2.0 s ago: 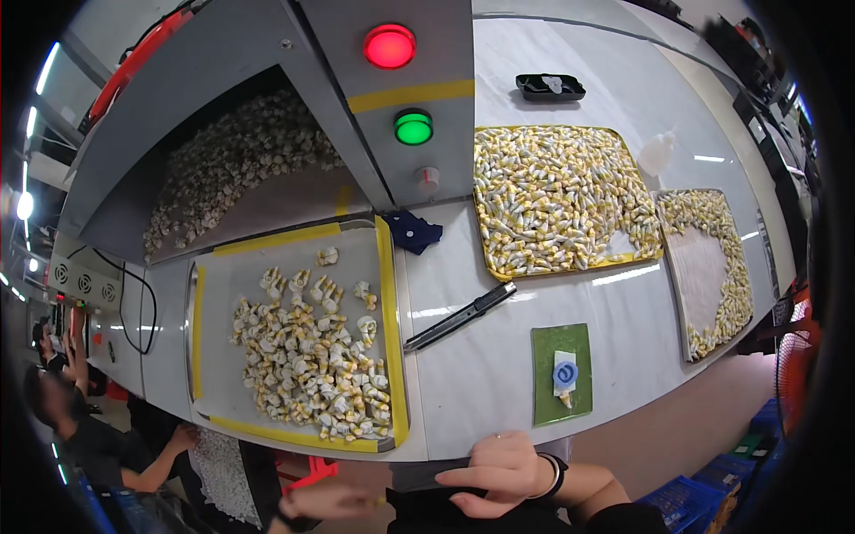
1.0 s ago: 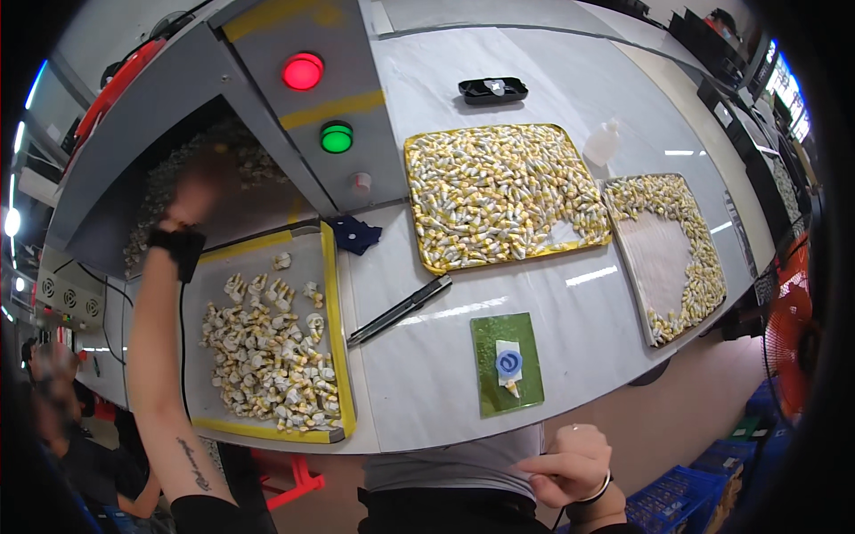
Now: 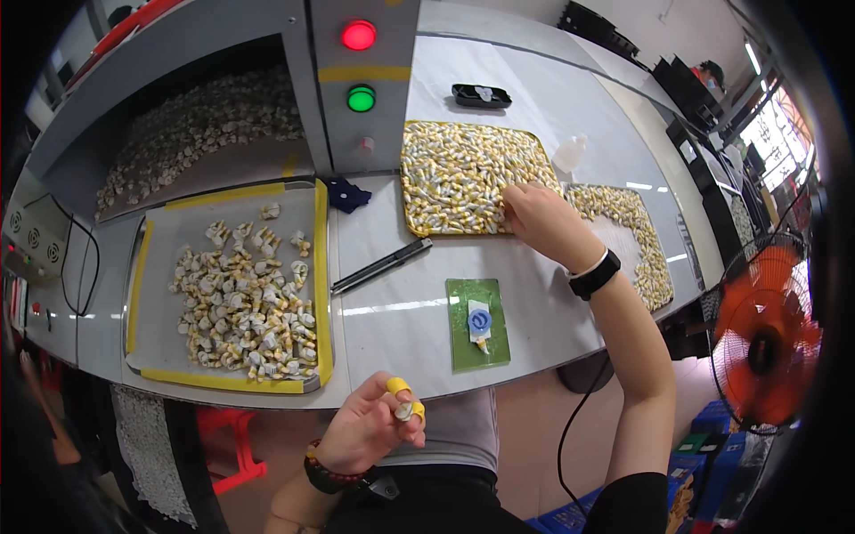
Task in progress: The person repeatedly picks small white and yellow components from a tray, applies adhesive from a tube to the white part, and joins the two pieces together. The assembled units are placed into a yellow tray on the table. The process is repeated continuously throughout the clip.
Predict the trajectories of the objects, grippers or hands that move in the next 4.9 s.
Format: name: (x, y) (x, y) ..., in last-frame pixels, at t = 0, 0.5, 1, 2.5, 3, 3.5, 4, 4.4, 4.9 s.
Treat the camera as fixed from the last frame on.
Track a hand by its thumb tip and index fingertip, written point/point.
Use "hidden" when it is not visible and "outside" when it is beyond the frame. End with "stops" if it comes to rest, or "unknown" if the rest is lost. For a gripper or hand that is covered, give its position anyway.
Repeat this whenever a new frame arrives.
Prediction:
white figurine torso: (403, 411) (384, 392) (387, 373) (438, 392) (443, 405) (449, 409) (447, 418) (417, 420) (398, 419)
small white and yellow figurine arm: hidden (524, 328) hidden (481, 341) (446, 390) (460, 404) (458, 420) (426, 433) (407, 432)
left hand: (380, 407)/(399, 399) (350, 389)/(410, 390) (362, 374)/(404, 367) (420, 379)/(449, 391) (426, 391)/(444, 407) (452, 434)/(448, 393) (452, 435)/(451, 401) (416, 438)/(427, 406) (401, 435)/(405, 401)
right hand: (513, 214)/(516, 208) (524, 327)/(535, 319) (475, 459)/(470, 459) (507, 348)/(494, 330) (467, 384)/(456, 372) (468, 400)/(464, 392) (481, 422)/(471, 411) (637, 231)/(635, 214) (622, 215)/(624, 211)

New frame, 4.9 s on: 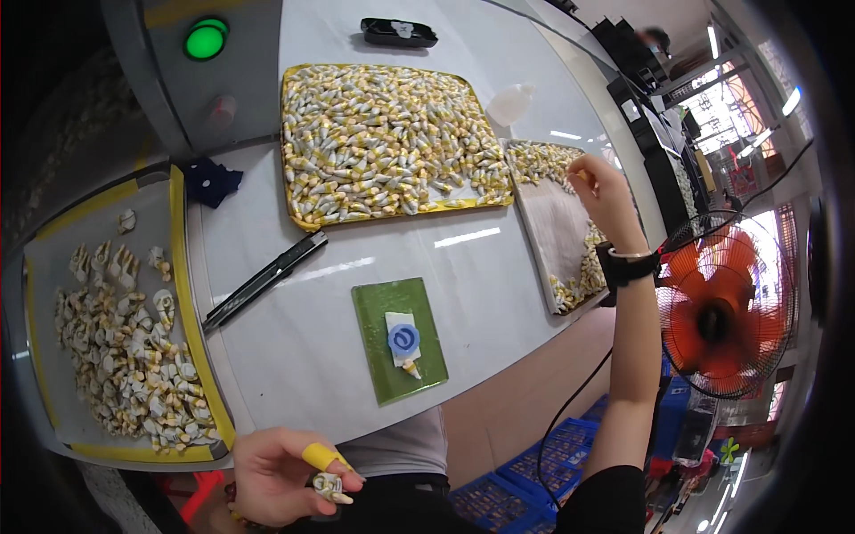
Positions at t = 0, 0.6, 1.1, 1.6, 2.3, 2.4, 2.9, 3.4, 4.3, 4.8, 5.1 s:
white figurine torso: (327, 486) (332, 488) (327, 481) (366, 488) (375, 493) (381, 492) (366, 477) (375, 483) (383, 480) (352, 517) hidden
small white and yellow figurine arm: (342, 499) (351, 501) (349, 495) (392, 497) (399, 499) (405, 498) (358, 491) (377, 495) hidden hidden hidden
small white and yellow figurine arm: hidden (420, 332) (416, 342) (393, 468) (387, 480) (392, 478) (378, 493) (392, 501) (400, 486) (374, 522) hidden
left hand: (336, 505)/(330, 462) (339, 515)/(330, 466) (337, 511)/(325, 460) (384, 501)/(370, 461) (392, 503)/(369, 479) (397, 499)/(380, 475) (378, 499)/(370, 459) (380, 501)/(390, 473) (390, 516)/(391, 474) outside/(341, 491) (99, 306)/(80, 242)
right hand: (573, 179)/(575, 174) (450, 347)/(437, 329) (439, 364)/(434, 345) (400, 463)/(411, 461) (384, 479)/(403, 473) (392, 476)/(405, 470) (404, 485)/(400, 471) (388, 493)/(392, 478) (414, 484)/(399, 465) (405, 499)/(406, 471) (434, 462)/(456, 425)

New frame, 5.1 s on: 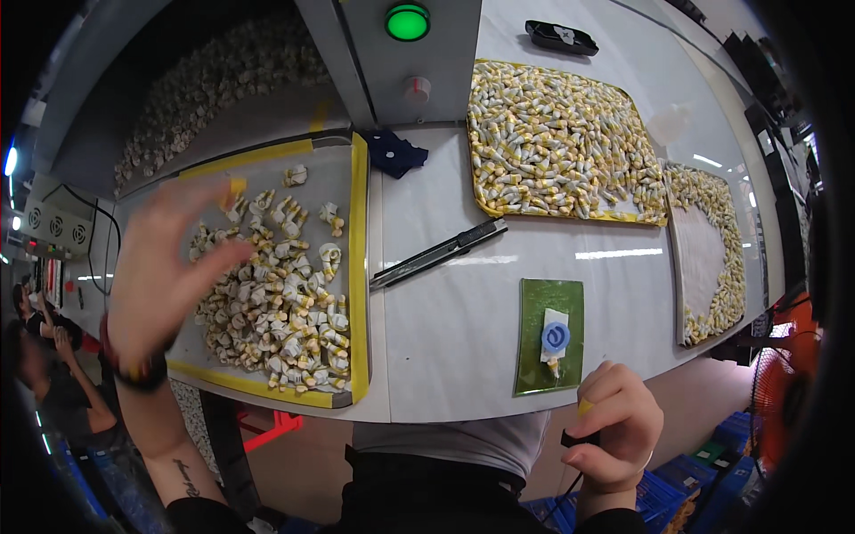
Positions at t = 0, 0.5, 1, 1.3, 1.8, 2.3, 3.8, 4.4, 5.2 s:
white figurine torso: hidden hidden hidden (448, 420) (455, 424) (459, 428) (487, 468) (464, 466) (444, 460)
small white and yellow figurine arm: hidden hidden hidden hidden (561, 339) (554, 350) (503, 479) (475, 480) (457, 473)
left hand: (239, 252)/(226, 189) (245, 96)/(248, 73) (422, 506)/(446, 500) (433, 421)/(458, 400) (436, 426)/(466, 395) (436, 430)/(476, 409) (485, 494)/(491, 451) (463, 492)/(477, 446) (452, 479)/(456, 441)
right hand: (549, 463)/(577, 431) (632, 404)/(649, 395) (608, 192)/(609, 182) (638, 255)/(635, 245) (585, 353)/(580, 334) (577, 372)/(576, 352) (525, 469)/(518, 469) (741, 221)/(743, 201) (708, 216)/(712, 215)

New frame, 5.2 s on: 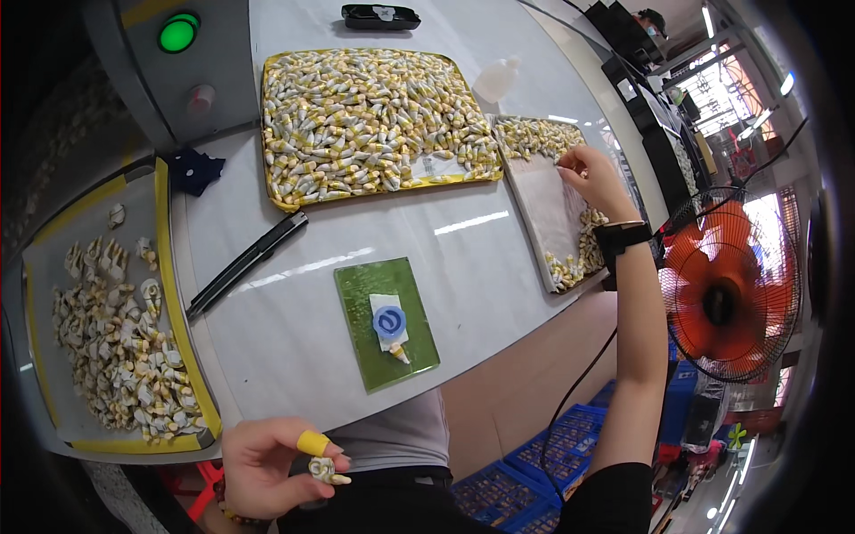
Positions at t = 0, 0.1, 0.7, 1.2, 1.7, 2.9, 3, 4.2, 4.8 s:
white figurine torso: (321, 469) (319, 469) (317, 473) (305, 470) (337, 475) (363, 479) (361, 478) hidden hidden
small white and yellow figurine arm: (339, 479) (336, 480) (337, 485) (325, 482) (363, 483) (385, 488) (380, 488) hidden hidden
small white and yellow figurine arm: hidden hidden (410, 332) (391, 325) (397, 331) (376, 466) (373, 466) hidden hidden
left hand: (337, 486)/(325, 447) (334, 485)/(322, 446) (330, 493)/(320, 449) (315, 496)/(304, 449) (363, 497)/(331, 460) (379, 476)/(354, 448) (378, 477)/(351, 447) (163, 457)/(134, 413) (95, 124)/(97, 101)
right hand: (565, 168)/(568, 166) (567, 170)/(570, 166) (454, 344)/(419, 332) (433, 338)/(404, 330) (428, 347)/(408, 335) (377, 465)/(385, 461) (376, 469)/(382, 464) (417, 478)/(436, 440) (491, 403)/(501, 392)

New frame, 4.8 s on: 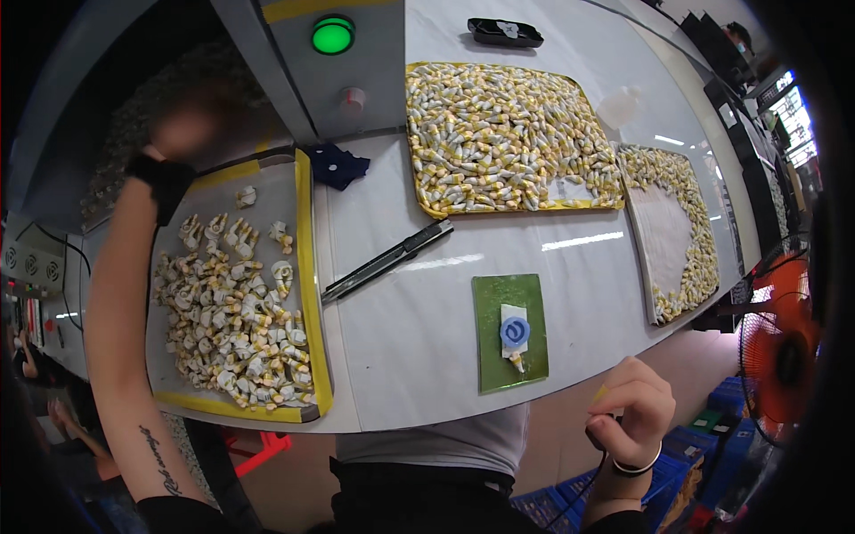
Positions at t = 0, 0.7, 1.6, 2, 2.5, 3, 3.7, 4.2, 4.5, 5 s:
white figurine torso: hidden hidden (419, 434) (446, 438) (452, 451) (461, 463) (467, 457) (428, 447) (410, 433) (415, 435)
small white and yellow figurine arm: hidden hidden (514, 332) (518, 349) (462, 436) (461, 444) (482, 465) (435, 465) hidden hidden
left hand: (222, 108)/(222, 88) (366, 432)/(413, 436) (402, 447)/(431, 411) (422, 429)/(462, 429) (434, 433)/(466, 450) (449, 444)/(475, 459) (478, 481)/(472, 432) (433, 458)/(443, 429) (385, 435)/(425, 420) (387, 438)/(431, 421)
right hand: (584, 417)/(595, 407) (582, 181)/(583, 176) (541, 349)/(538, 332) (542, 373)/(533, 348) (494, 435)/(481, 430) (490, 449)/(476, 439) (517, 466)/(499, 459) (718, 375)/(717, 366) (703, 255)/(704, 243) (690, 255)/(693, 248)

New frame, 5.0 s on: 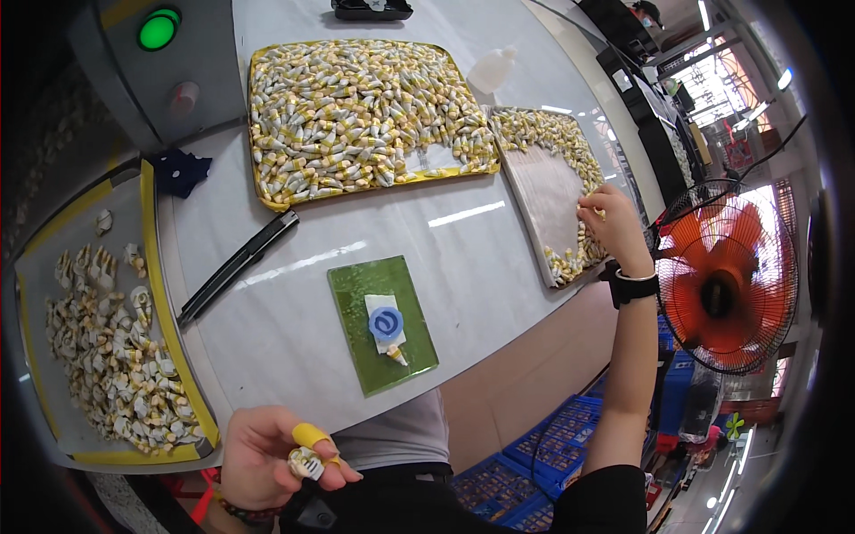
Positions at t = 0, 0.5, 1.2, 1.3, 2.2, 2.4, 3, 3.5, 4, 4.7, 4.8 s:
white figurine torso: (305, 463) (296, 472) (293, 473) (296, 473) (345, 490) (355, 486) (357, 487) (355, 476) (351, 465) (183, 480) (122, 427)
small white and yellow figurine arm: hidden hidden (299, 486) (303, 487) (372, 503) (380, 494) (378, 494) (380, 488) (358, 477) (200, 497) hidden
small white and yellow figurine arm: hidden hidden (392, 331) (383, 324) (367, 478) (365, 476) (366, 477) (370, 466) (370, 481) (208, 489) hidden
left hand: (272, 474)/(319, 442) (268, 482)/(313, 448) (278, 483)/(310, 453) (282, 485)/(313, 453) (366, 508)/(343, 465) (374, 500)/(352, 466) (374, 497)/(349, 472) (375, 478)/(340, 451) (366, 480)/(355, 442) (196, 489)/(174, 463) (151, 456)/(119, 417)
right hand: (582, 211)/(585, 204) (587, 197)/(587, 193) (428, 343)/(411, 326) (422, 339)/(406, 321) (381, 469)/(383, 468) (377, 468)/(384, 468) (370, 467)/(391, 469) (375, 472)/(380, 461) (379, 466)/(365, 453) (431, 499)/(420, 435) (434, 477)/(422, 416)

